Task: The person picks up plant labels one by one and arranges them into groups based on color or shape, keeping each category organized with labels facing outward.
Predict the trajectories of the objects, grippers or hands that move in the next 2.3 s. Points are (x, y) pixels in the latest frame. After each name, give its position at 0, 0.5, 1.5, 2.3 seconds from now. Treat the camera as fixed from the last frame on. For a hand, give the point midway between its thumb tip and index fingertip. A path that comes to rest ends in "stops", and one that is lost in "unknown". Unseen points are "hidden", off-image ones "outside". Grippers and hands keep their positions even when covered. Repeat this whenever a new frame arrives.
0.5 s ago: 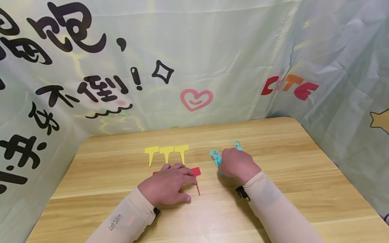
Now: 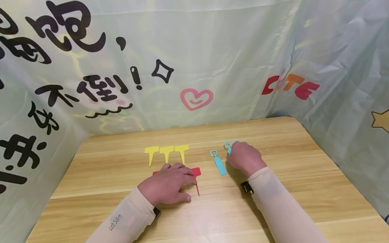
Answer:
light blue ring-top plant label: (219, 163) (219, 163) (216, 159) (216, 153)
right hand: (238, 159) (238, 160) (226, 169) (224, 165)

